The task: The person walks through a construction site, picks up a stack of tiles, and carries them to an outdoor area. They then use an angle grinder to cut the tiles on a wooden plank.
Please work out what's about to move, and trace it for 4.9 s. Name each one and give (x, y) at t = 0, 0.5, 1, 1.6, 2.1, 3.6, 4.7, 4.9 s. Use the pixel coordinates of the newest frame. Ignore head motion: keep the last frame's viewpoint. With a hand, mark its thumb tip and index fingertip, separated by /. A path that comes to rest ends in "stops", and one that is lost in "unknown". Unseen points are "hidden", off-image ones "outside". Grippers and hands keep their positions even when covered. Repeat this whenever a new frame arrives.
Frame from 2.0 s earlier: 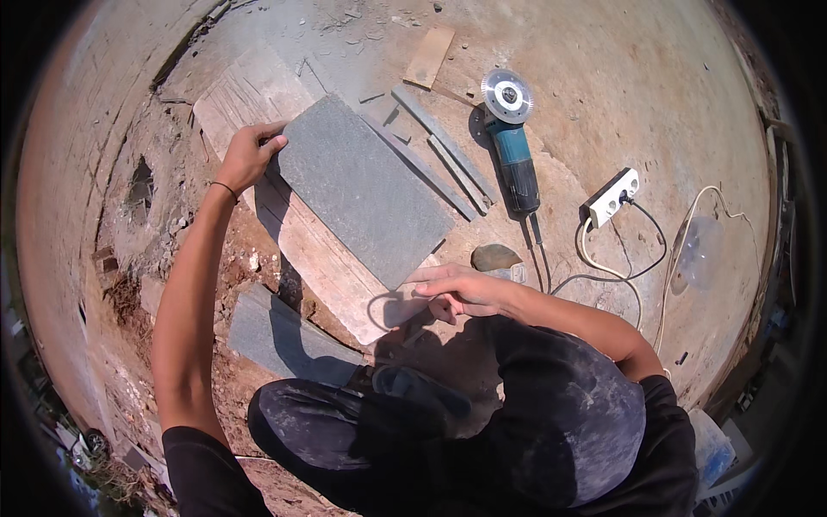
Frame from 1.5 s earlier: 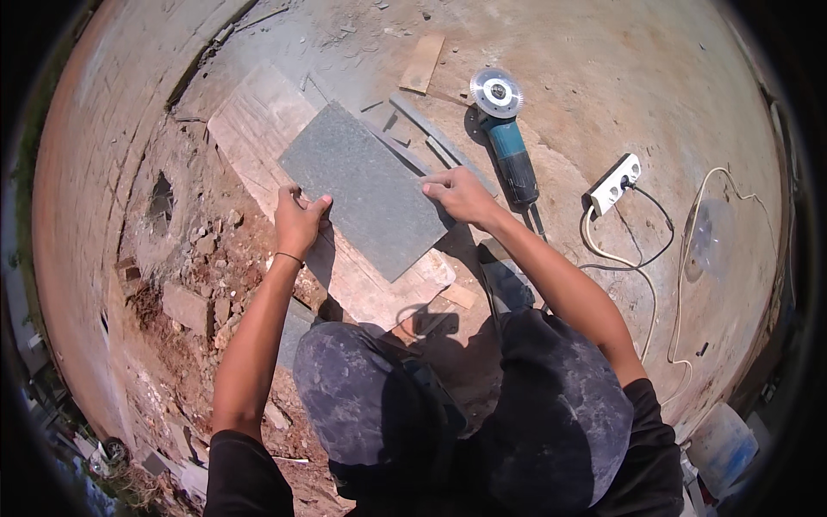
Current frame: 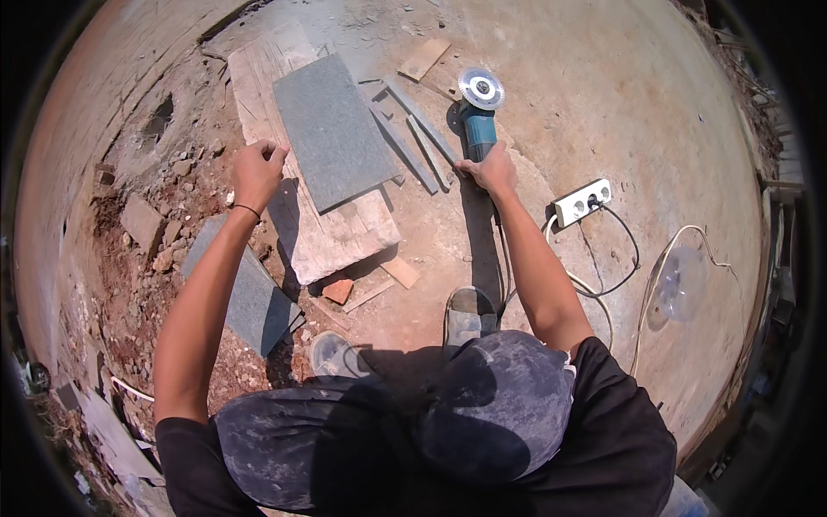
teal corded angle grinder: (481, 129) (501, 93) (494, 44) outside hidden (314, 62) stops
left hand: (283, 145)/(275, 160) (446, 192)/(427, 185) (489, 172)/(482, 166) (511, 170)/(500, 160) (533, 247)/(524, 210) (319, 158)/(285, 121) stops
right hand: (462, 163)/(498, 149) (482, 126)/(468, 119) (453, 94)/(462, 91) (428, 21)/(445, 23) outside (301, 96)/(340, 75) (299, 91)/(332, 79) (299, 92)/(330, 81)

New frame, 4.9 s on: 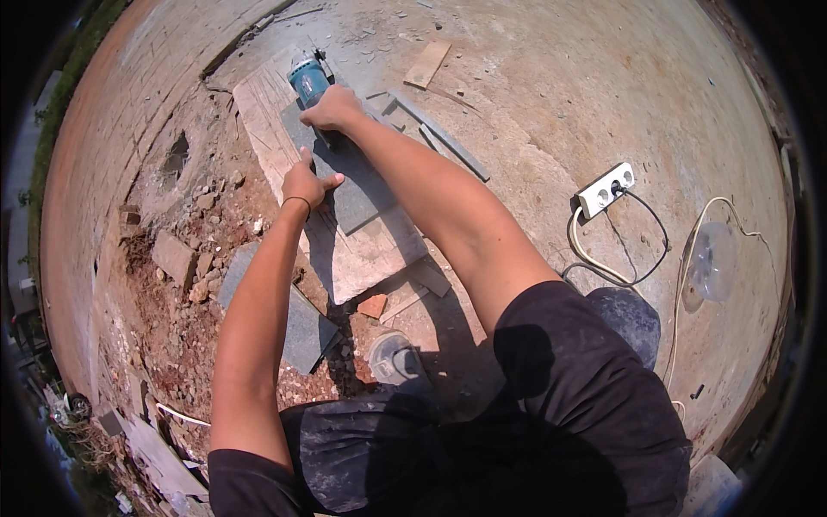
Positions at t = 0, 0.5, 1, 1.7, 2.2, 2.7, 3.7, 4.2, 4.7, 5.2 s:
teal corded angle grinder: (311, 87) (312, 87) (314, 89) (317, 92) (319, 94) (320, 98) (326, 108) (329, 113) (330, 119) (335, 124)
right hand: (306, 121)/(334, 104) (303, 124)/(335, 103) (309, 124)/(337, 110) (311, 130)/(342, 109) (314, 134)/(346, 112) (315, 139)/(347, 115) (323, 146)/(354, 128) (326, 155)/(361, 130) (327, 161)/(364, 132) (333, 168)/(370, 137)

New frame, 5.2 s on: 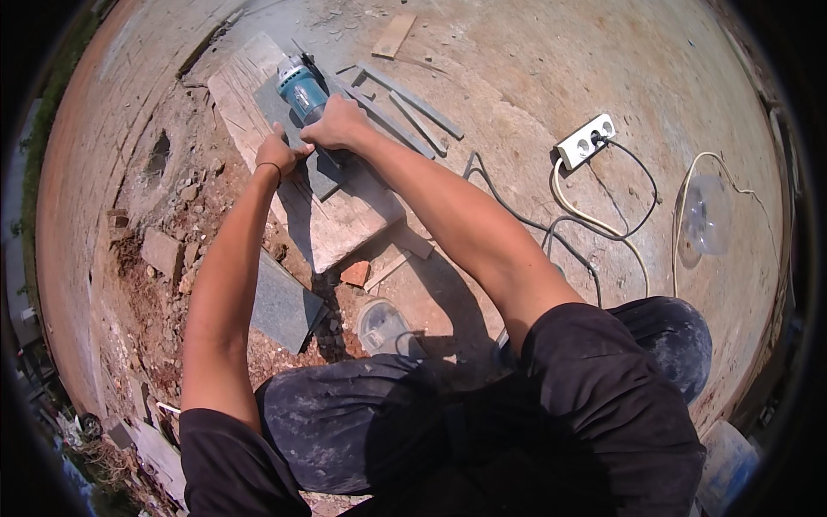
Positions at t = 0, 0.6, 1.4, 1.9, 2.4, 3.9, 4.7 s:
teal corded angle grinder: (305, 98) (310, 105) (317, 113) (322, 119) (325, 125) (347, 150) (361, 163)
right hand: (305, 139)/(341, 108) (311, 147)/(346, 113) (313, 154)/(351, 123) (323, 160)/(358, 130) (328, 167)/(361, 136) (354, 196)/(383, 167) (377, 215)/(398, 186)

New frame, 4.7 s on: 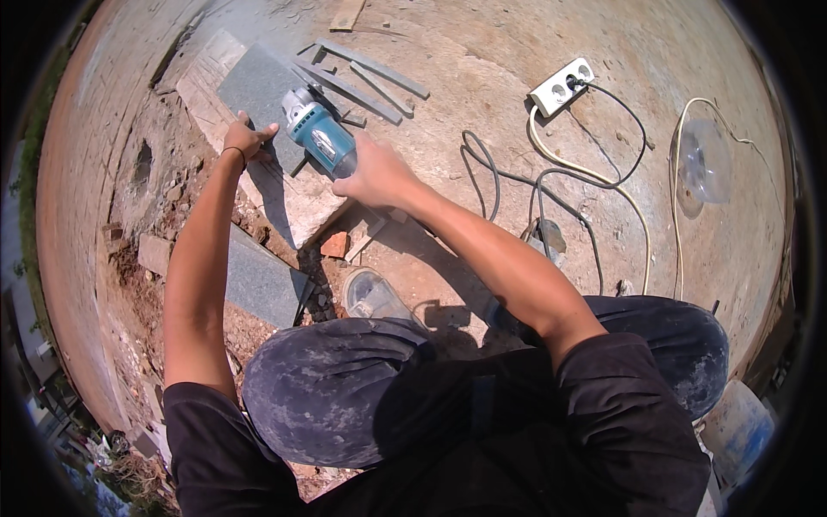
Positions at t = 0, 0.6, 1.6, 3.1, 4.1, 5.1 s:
teal corded angle grinder: (322, 136) (335, 145) (398, 108) (344, 144) (342, 144) (328, 132)
right hand: (343, 184)/(363, 153) (358, 194)/(375, 156) (413, 160)/(422, 120) (362, 195)/(377, 161) (361, 196)/(379, 159) (346, 181)/(366, 150)

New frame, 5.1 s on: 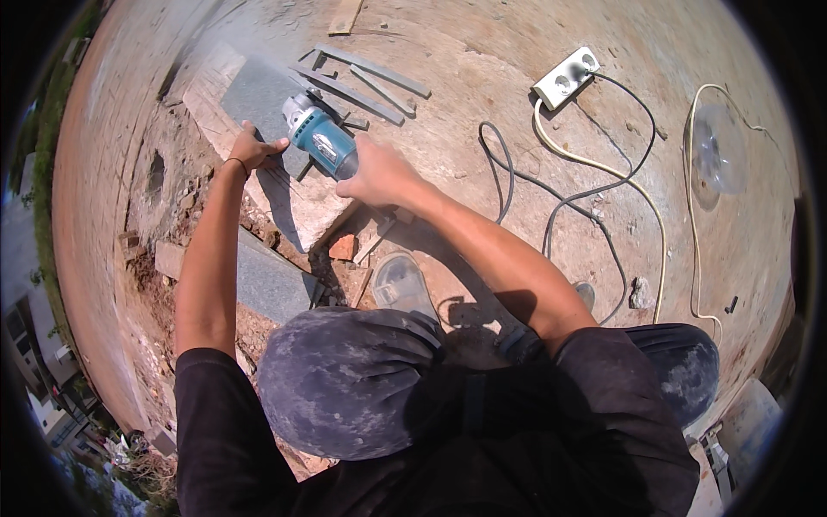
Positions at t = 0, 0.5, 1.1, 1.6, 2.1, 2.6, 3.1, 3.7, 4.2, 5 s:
teal corded angle grinder: (323, 140) (313, 131) (300, 119) (287, 109) (274, 99) (263, 90) (254, 83) (244, 76) stops
left hand: (282, 143)/(248, 125) (289, 143)/(247, 125) (293, 145)/(248, 127) (296, 146)/(249, 127) stops
right hand: (344, 187)/(363, 154) (332, 176)/(354, 145) (318, 162)/(340, 132) (303, 151)/(328, 119) (286, 141)/(314, 109) (274, 126)/(300, 101) (262, 119)/(288, 90) (252, 109)/(274, 86) stops

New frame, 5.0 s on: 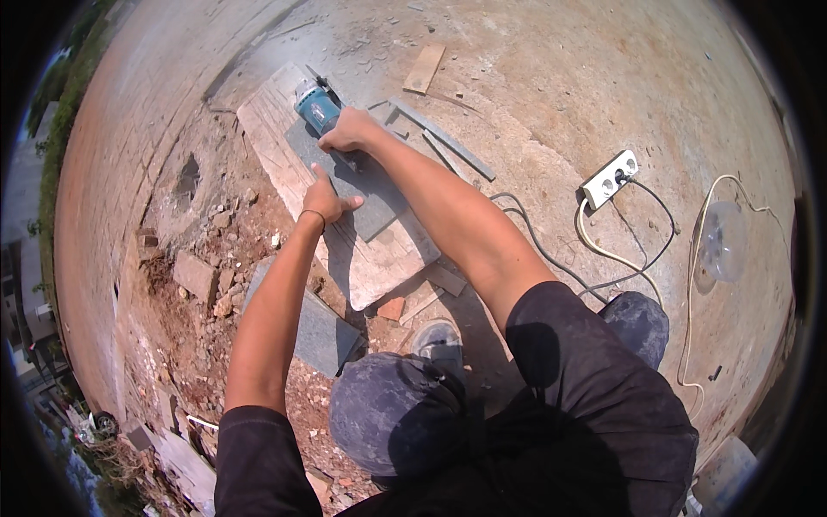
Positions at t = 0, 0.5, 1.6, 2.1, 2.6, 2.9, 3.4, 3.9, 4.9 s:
teal corded angle grinder: (320, 112) (322, 115) (328, 122) (323, 118) (325, 120) (328, 122) (332, 127) (334, 129) (337, 134)
right hand: (326, 151)/(346, 132) (327, 153)/(349, 136) (335, 163)/(355, 142) (326, 156)/(349, 139) (331, 162)/(351, 141) (333, 164)/(357, 145) (338, 168)/(358, 147) (339, 171)/(362, 152) (344, 177)/(366, 157)

